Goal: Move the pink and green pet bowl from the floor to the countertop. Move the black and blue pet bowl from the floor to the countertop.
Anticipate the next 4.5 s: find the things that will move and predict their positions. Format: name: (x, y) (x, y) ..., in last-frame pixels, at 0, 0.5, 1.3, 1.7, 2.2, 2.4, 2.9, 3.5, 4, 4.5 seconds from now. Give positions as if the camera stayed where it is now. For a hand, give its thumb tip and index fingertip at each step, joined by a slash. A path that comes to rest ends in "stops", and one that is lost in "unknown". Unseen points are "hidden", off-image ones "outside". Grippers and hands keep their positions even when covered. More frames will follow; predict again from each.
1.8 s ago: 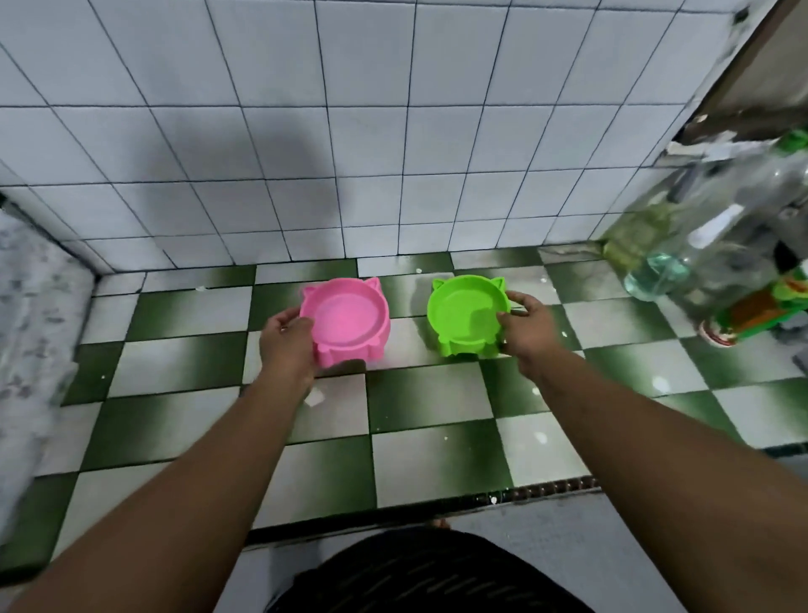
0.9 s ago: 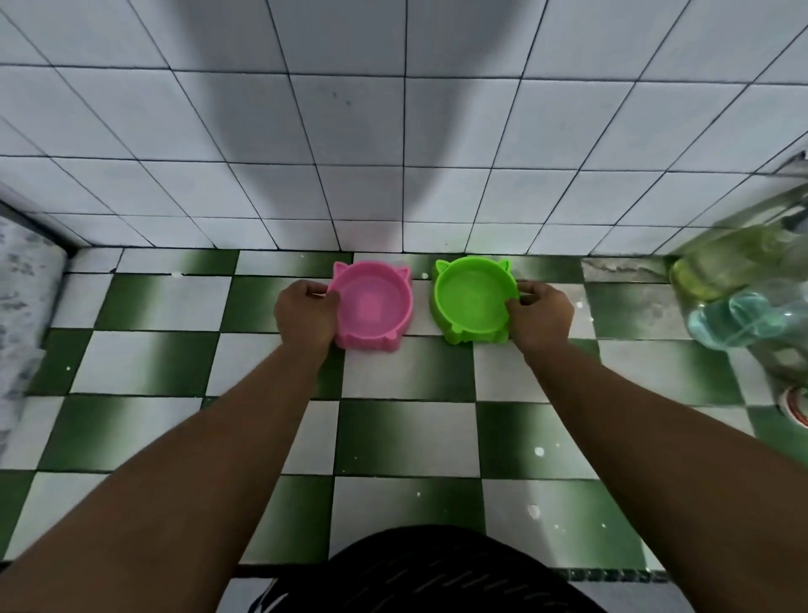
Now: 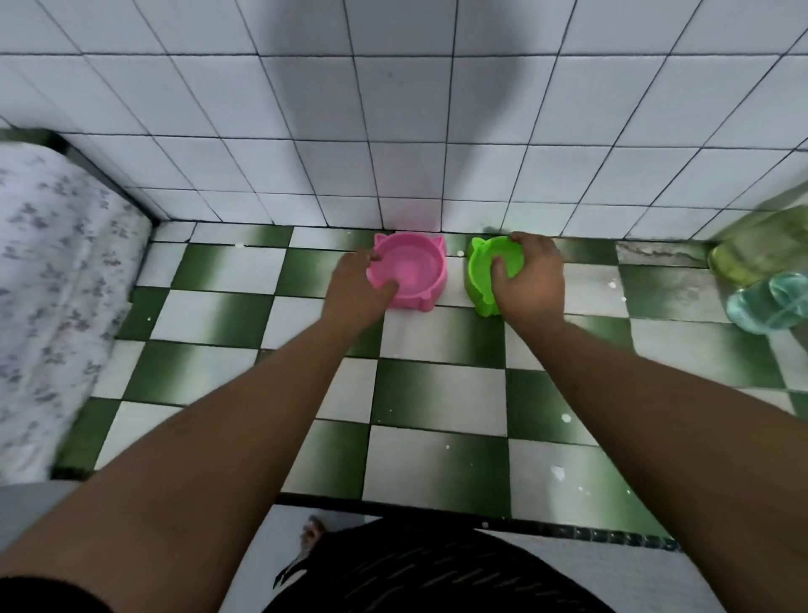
left hand: (393, 283)/(381, 261) (189, 409)/(165, 377) outside outside outside outside outside outside outside outside
right hand: (500, 260)/(511, 241) (258, 367)/(260, 331) outside outside outside outside outside outside outside outside

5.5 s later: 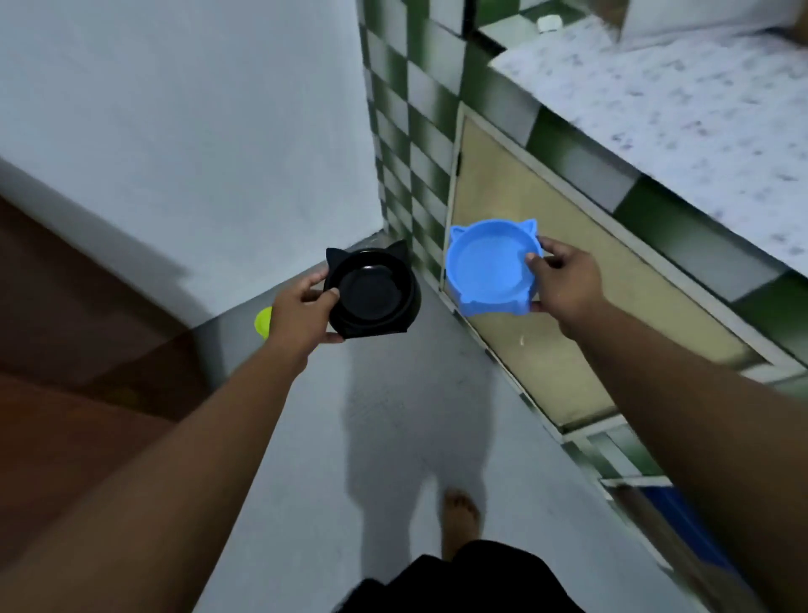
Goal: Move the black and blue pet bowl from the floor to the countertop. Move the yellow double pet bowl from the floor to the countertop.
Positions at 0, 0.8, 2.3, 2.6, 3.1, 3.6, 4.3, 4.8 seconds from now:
black cat-shaped pet bowl: (372, 291) (790, 544) outside outside outside outside outside hidden
blue cat-shaped pet bowl: (494, 265) outside outside outside outside outside hidden hidden
left hand: (334, 291)/(330, 270) (750, 513)/(751, 473) outside outside outside outside outside (551, 588)/(514, 558)
right hand: (529, 253)/(533, 238) outside outside outside outside outside outside (681, 537)/(671, 490)

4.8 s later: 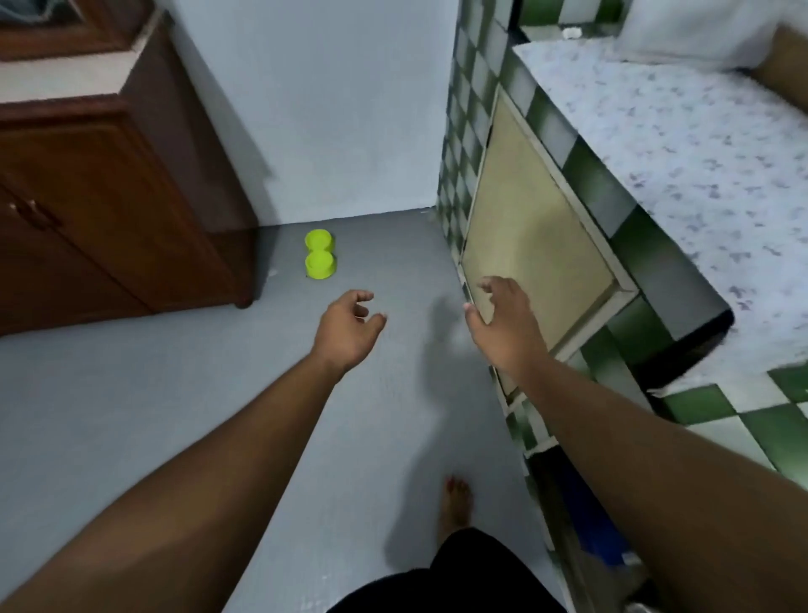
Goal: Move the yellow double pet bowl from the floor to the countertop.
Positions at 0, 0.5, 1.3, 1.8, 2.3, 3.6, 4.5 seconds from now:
yellow double pet bowl: (319, 253) (319, 253) (319, 253) (319, 253) (319, 253) (306, 181) (372, 82)
left hand: (383, 313)/(372, 299) (348, 211)/(334, 208) (288, 162)/(281, 168) (299, 231)/(303, 237) (313, 268)/(305, 279) (267, 192)/(260, 190) (309, 75)/(309, 72)
right hand: (469, 305)/(479, 286) (406, 194)/(412, 182) (319, 135)/(327, 133) (326, 218)/(331, 216) (315, 234)/(325, 230) (339, 166)/(336, 172) (434, 63)/(433, 85)

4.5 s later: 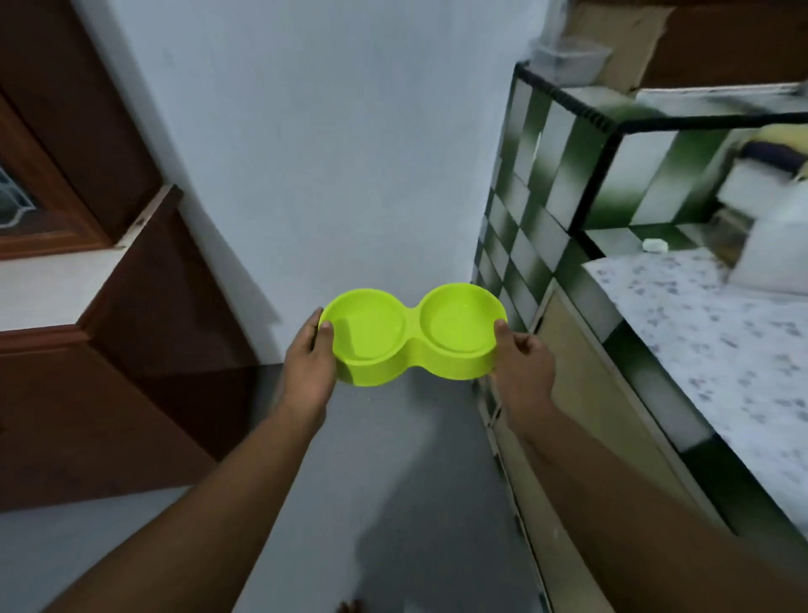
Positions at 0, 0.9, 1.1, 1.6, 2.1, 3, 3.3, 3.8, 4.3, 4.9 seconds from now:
yellow double pet bowl: (413, 334) outside outside hidden hidden hidden hidden hidden hidden hidden
left hand: (327, 326)/(327, 313) outside outside unknown

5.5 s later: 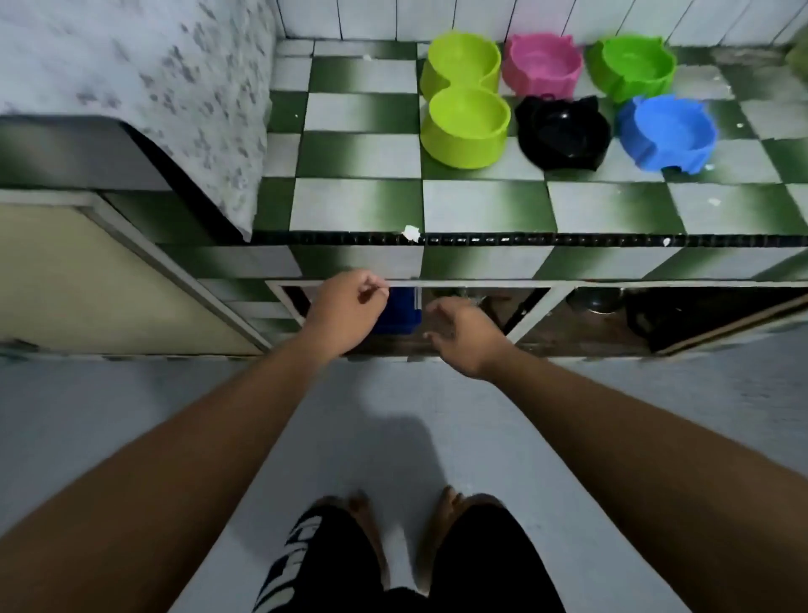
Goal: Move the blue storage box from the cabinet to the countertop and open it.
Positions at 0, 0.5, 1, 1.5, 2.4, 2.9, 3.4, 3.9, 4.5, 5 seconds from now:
blue storage box with handle: (399, 312) (399, 312) (376, 309) (391, 321) (418, 369) (363, 174) (310, 80) (320, 71) (336, 56) (336, 56)
left hand: (383, 290)/(388, 290) (360, 324)/(349, 307) (358, 305)/(341, 284) (369, 336)/(349, 311) (351, 383)/(303, 332) (296, 226)/(207, 181) (271, 174)/(257, 171) (325, 155)/(324, 167) (355, 132)/(346, 144) (381, 164)/(364, 157)
right hand: (427, 334)/(429, 310) (402, 329)/(416, 306) (397, 317)/(399, 293) (417, 342)/(433, 307) (474, 384)/(515, 301) (445, 195)/(476, 107) (378, 45)/(376, 10) (335, 24)/(334, 19) (346, 3)/outside (402, 145)/(415, 110)

